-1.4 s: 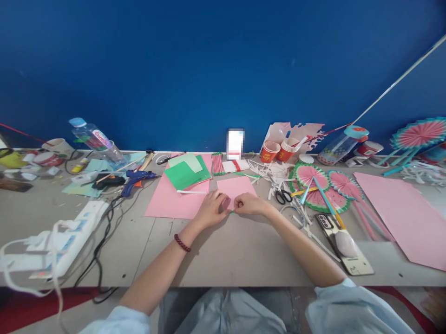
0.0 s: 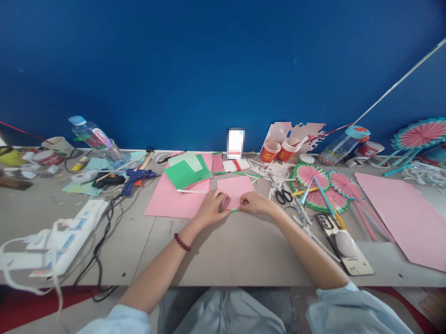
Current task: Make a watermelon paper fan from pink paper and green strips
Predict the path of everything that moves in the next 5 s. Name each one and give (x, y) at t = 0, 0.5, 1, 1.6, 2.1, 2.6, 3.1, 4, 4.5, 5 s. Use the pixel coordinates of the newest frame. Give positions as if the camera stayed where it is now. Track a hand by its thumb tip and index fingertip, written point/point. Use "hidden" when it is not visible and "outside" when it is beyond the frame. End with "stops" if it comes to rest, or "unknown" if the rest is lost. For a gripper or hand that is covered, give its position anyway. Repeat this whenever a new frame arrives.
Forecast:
left hand: (230, 211)/(230, 200) (229, 210)/(231, 200) (228, 210)/(232, 200) (229, 210)/(231, 201) (228, 211)/(231, 201) (229, 213)/(241, 209) (238, 221)/(244, 215) (240, 222)/(245, 211) (239, 222)/(245, 212) (238, 223)/(238, 224)
right hand: (240, 209)/(243, 209) (240, 209)/(245, 208) (242, 209)/(247, 209) (245, 206)/(248, 207) (246, 207)/(249, 208) (246, 207)/(248, 207) (249, 208)/(249, 206) (252, 206)/(253, 205) stops

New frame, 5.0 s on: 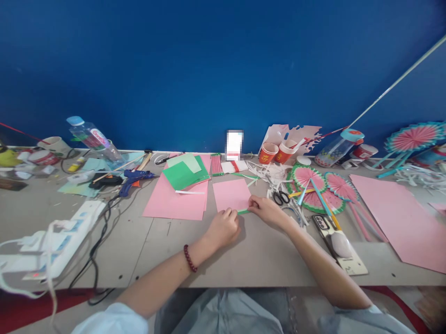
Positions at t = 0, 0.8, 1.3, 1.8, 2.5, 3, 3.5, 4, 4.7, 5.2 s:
pink paper square with green edge: (232, 197) (233, 196) (233, 197) (234, 197) (235, 197) (235, 197) (235, 199) (241, 211) stops
left hand: (236, 224)/(236, 225) (243, 232)/(250, 221) (243, 233)/(249, 219) (233, 235)/(233, 220) (225, 232)/(227, 216) (220, 231)/(223, 213) (225, 233)/(229, 218) (228, 233)/(229, 219) (229, 209)/(224, 205) (233, 213)/(231, 201)
right hand: (250, 208)/(250, 208) (254, 209)/(255, 209) (256, 225)/(247, 213) (255, 228)/(249, 213) (254, 228)/(250, 214) (255, 228)/(250, 215) (254, 229)/(246, 218) (249, 245)/(240, 244) (250, 236)/(242, 234) (283, 222)/(282, 216)

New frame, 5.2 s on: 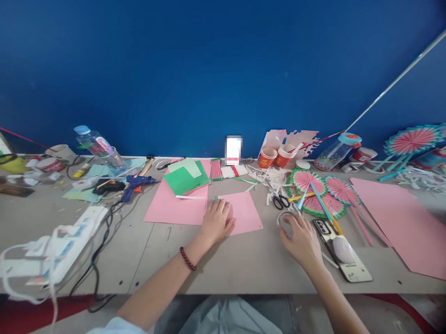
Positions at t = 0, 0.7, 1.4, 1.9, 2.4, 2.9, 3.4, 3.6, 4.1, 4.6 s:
pink paper square with green edge: (240, 212) (243, 216) (231, 194) (242, 235) (247, 238) (251, 235) stops
thin roll of double-sided tape: (289, 222) (288, 220) (280, 213) (282, 215) (274, 209) (252, 188) (252, 190) (252, 189) (251, 190) (247, 190)
left hand: (233, 218)/(231, 205) (226, 212)/(230, 198) (211, 196)/(209, 190) (226, 216)/(227, 218) (236, 232)/(243, 226) (239, 232)/(243, 220) (231, 217)/(229, 221) (228, 217)/(232, 216) (236, 228)/(243, 221) (233, 216)/(237, 206)
right hand: (284, 226)/(283, 220) (287, 224)/(286, 224) (285, 226)/(284, 224) (285, 226)/(284, 223) (273, 216)/(271, 210) (239, 197)/(239, 192) (241, 197)/(239, 193) (242, 197)/(239, 193) (239, 198)/(239, 196) (248, 194)/(244, 187)

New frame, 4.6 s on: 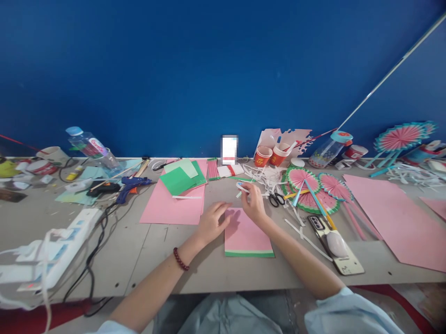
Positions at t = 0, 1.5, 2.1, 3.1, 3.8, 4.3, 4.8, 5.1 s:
thin roll of double-sided tape: (243, 189) (227, 195) (228, 196) (255, 184) (256, 184) (255, 183) (249, 182) (242, 177)
left hand: (230, 215)/(233, 205) (219, 206)/(223, 198) (220, 206)/(222, 203) (234, 202)/(236, 200) (235, 197)/(234, 200) (236, 197)/(234, 200) (233, 189)/(234, 191) (228, 184)/(227, 187)
right hand: (244, 193)/(240, 186) (228, 208)/(222, 197) (226, 209)/(223, 196) (256, 180)/(258, 181) (260, 178)/(261, 180) (258, 179)/(260, 180) (246, 185)/(252, 174) (237, 185)/(239, 169)

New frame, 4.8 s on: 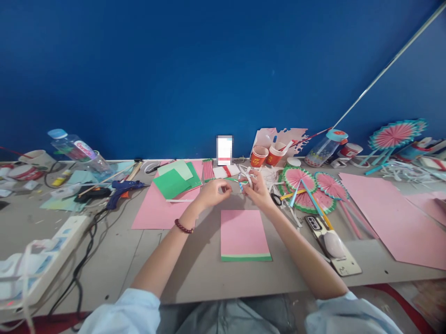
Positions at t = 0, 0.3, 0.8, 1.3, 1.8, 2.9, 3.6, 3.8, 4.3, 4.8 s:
thin roll of double-sided tape: (245, 184) (237, 180) (227, 184) (234, 180) (243, 185) (236, 199) stops
left hand: (229, 192)/(230, 193) (224, 186)/(223, 190) (217, 181)/(217, 186) (220, 180)/(219, 183) (216, 173)/(215, 175) (221, 181)/(223, 176) (224, 183)/(228, 177) stops
right hand: (243, 187)/(248, 176) (232, 188)/(235, 171) (225, 191)/(227, 177) (227, 183)/(231, 173) (237, 178)/(238, 176) (226, 183)/(228, 187) stops

